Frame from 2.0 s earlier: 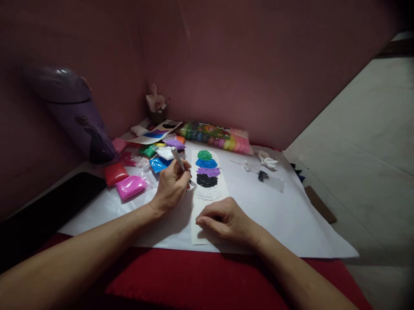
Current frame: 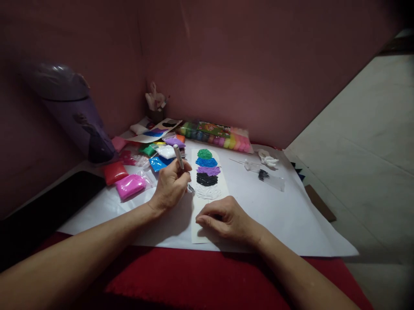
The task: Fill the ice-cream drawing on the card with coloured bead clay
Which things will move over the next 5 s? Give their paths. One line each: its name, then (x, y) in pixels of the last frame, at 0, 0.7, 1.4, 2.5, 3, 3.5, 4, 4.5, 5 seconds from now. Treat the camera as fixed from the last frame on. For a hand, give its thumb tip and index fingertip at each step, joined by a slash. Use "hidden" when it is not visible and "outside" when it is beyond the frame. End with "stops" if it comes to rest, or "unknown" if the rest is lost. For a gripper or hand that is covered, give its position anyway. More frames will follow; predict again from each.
striped grey-and-white pen tool: (183, 167) (183, 167) (185, 168) (188, 172) (186, 170) (186, 171) (186, 170) (184, 168) (193, 182)
left hand: (188, 174)/(190, 171) (187, 175)/(190, 170) (188, 176)/(190, 172) (192, 179)/(195, 176) (189, 178)/(192, 175) (190, 178)/(193, 176) (191, 178)/(193, 174) (189, 175)/(191, 172) (208, 187)/(213, 187)
right hand: (198, 220)/(200, 226) (198, 220)/(201, 226) (198, 219)/(201, 226) (198, 219)/(203, 227) (198, 219)/(203, 227) (198, 219)/(203, 227) (198, 219)/(202, 227) (199, 219)/(201, 226) (213, 193)/(207, 194)

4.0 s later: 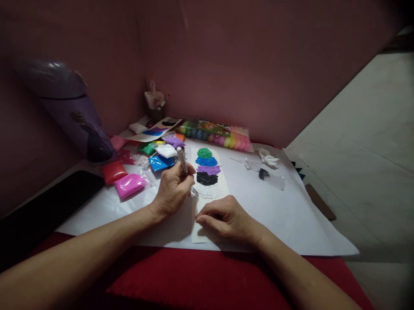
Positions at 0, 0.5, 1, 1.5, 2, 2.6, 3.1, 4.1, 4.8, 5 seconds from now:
striped grey-and-white pen tool: (186, 170) (184, 168) (193, 181) (246, 186) (239, 198) (237, 200) (236, 199) (239, 199) (235, 199) (234, 200)
left hand: (191, 177)/(193, 174) (189, 174)/(191, 172) (209, 187)/(214, 187) (214, 211)/(206, 216) (207, 234)/(210, 229) stops
right hand: (198, 219)/(202, 227) (199, 219)/(201, 226) (214, 192)/(208, 194) (214, 189)/(213, 194) (209, 195)/(209, 200) (208, 194)/(208, 200) (204, 194)/(204, 199) (208, 193)/(209, 200) (205, 195)/(206, 202) (204, 196)/(204, 200)

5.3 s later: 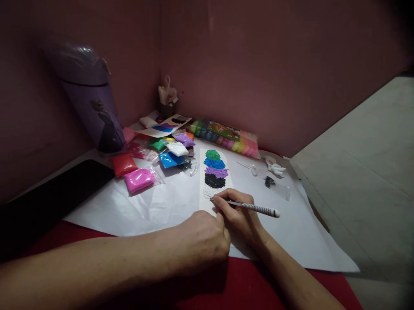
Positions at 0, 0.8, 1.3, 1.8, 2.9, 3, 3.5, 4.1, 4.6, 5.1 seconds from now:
right hand: (215, 197)/(215, 205) (215, 196)/(215, 203) (214, 197)/(214, 202) (214, 197)/(215, 204) (211, 197)/(209, 198) (211, 197)/(209, 198) (214, 197)/(212, 202) (218, 197)/(217, 204) (214, 197)/(213, 200) (213, 197)/(212, 200)

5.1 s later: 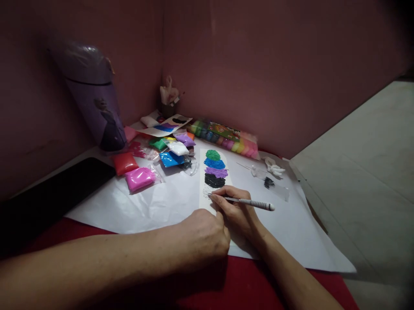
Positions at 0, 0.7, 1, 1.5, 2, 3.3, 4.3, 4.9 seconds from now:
striped grey-and-white pen tool: (241, 201) (247, 199) (249, 199) (257, 198) (255, 199) (249, 201) (247, 200) (252, 199)
right hand: (213, 196)/(212, 199) (219, 197)/(218, 203) (221, 197)/(221, 205) (226, 194)/(227, 202) (224, 196)/(225, 204) (221, 198)/(219, 203) (218, 197)/(217, 201) (223, 196)/(222, 202)

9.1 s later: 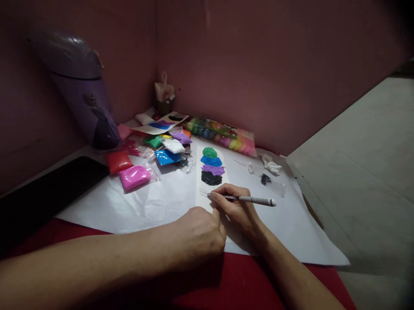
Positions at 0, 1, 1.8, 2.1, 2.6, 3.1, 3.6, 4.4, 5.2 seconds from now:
striped grey-and-white pen tool: (242, 198) (241, 198) (240, 200) (239, 200) (240, 201) (241, 203) (241, 203) (244, 202) (252, 194)
right hand: (213, 194)/(212, 200) (213, 194)/(211, 200) (211, 195)/(209, 199) (211, 195)/(209, 199) (210, 195)/(209, 199) (211, 196)/(210, 199) (212, 196)/(210, 200) (214, 194)/(212, 199) (225, 181)/(225, 198)

